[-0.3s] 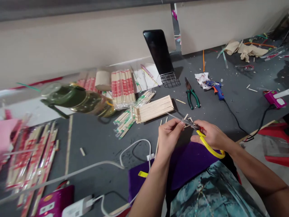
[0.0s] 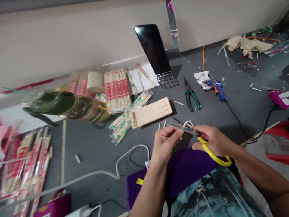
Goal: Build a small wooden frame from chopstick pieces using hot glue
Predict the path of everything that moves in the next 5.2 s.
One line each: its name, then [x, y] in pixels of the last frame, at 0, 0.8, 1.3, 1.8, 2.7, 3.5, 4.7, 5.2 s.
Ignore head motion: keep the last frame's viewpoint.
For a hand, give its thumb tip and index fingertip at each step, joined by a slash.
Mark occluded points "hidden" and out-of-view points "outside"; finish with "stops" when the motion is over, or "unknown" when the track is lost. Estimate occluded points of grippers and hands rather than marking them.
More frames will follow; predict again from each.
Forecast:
short wooden chopstick piece: [184, 125] [185, 123] [183, 119] [185, 123] [184, 122] [184, 122] [185, 121] [188, 122]
left hand: [186, 129]/[183, 135] [187, 128]/[184, 133] [186, 125]/[183, 131] [187, 127]/[185, 133] [185, 126]/[183, 131] [187, 126]/[183, 132] [188, 124]/[186, 129] [190, 126]/[187, 129]
right hand: [192, 146]/[193, 138] [191, 146]/[193, 135] [192, 140]/[195, 135] [192, 143]/[193, 133] [192, 142]/[194, 134] [192, 144]/[195, 135] [192, 141]/[195, 132] [193, 143]/[195, 130]

